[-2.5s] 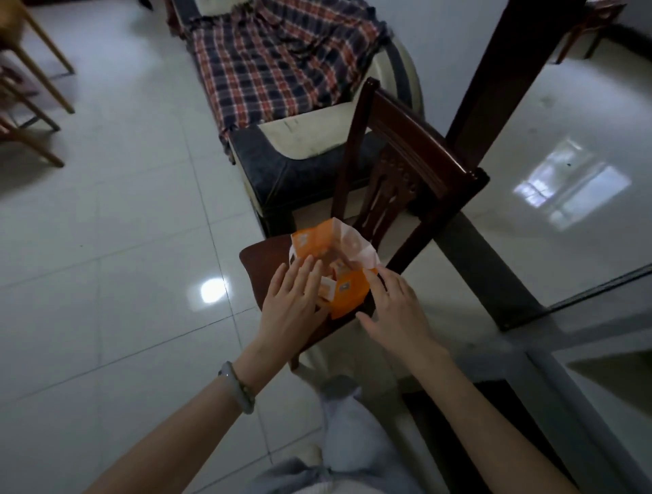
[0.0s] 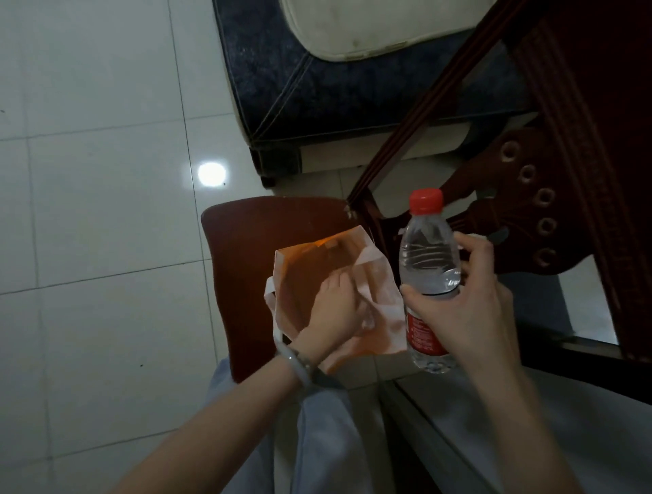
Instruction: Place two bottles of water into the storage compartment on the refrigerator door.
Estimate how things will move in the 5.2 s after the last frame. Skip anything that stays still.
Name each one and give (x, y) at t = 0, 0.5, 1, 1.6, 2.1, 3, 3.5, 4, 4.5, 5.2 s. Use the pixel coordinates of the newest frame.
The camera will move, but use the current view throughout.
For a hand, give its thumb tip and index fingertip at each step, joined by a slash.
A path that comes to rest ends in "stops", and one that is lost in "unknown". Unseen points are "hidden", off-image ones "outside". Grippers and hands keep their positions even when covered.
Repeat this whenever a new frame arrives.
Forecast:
red-capped water bottle: (429, 280) (424, 283) (414, 276) (406, 275) (427, 364) outside hidden hidden outside outside
white-capped water bottle: hidden hidden hidden (314, 265) (330, 290) outside outside outside outside outside
left hand: (368, 303)/(354, 278) (357, 279)/(352, 284) (356, 281)/(341, 280) (359, 315)/(323, 254) outside/(326, 410) unknown
right hand: (393, 294)/(444, 238) (388, 286)/(428, 230) (394, 276)/(429, 227) (414, 320)/(486, 233) outside unknown

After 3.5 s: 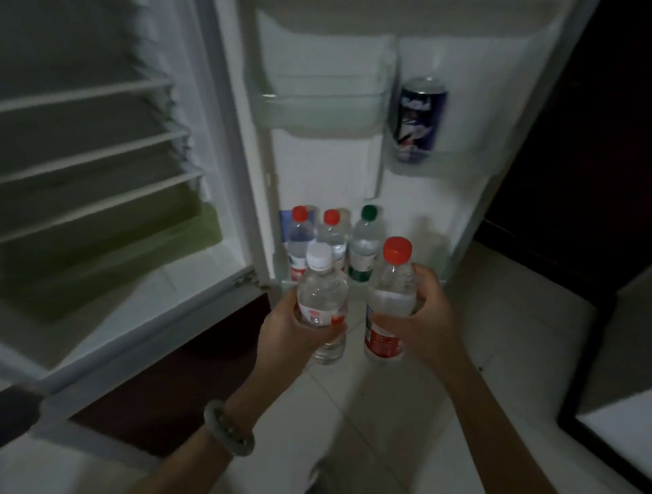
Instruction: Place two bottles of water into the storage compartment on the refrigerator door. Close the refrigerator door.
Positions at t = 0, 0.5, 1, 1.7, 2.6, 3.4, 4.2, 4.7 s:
red-capped water bottle: (390, 300) (440, 250) (417, 266) (402, 263) (402, 263) (402, 263) hidden hidden
white-capped water bottle: (323, 304) (390, 253) (385, 264) (368, 262) (368, 262) (368, 262) hidden hidden
refrigerator door: (382, 117) (382, 117) (382, 117) (382, 117) (382, 117) (379, 206) (131, 195) (71, 176)
left hand: (345, 330)/(322, 298) (414, 238)/(396, 220) (417, 247)/(393, 234) (425, 267)/(404, 241) (442, 329)/(435, 294) (346, 485)/(318, 430) outside outside
right hand: (371, 310)/(393, 270) (426, 227)/(458, 205) (415, 244)/(433, 234) (448, 246)/(459, 222) (492, 279)/(488, 265) (474, 453)/(525, 381) outside/(62, 434) (27, 395)/outside

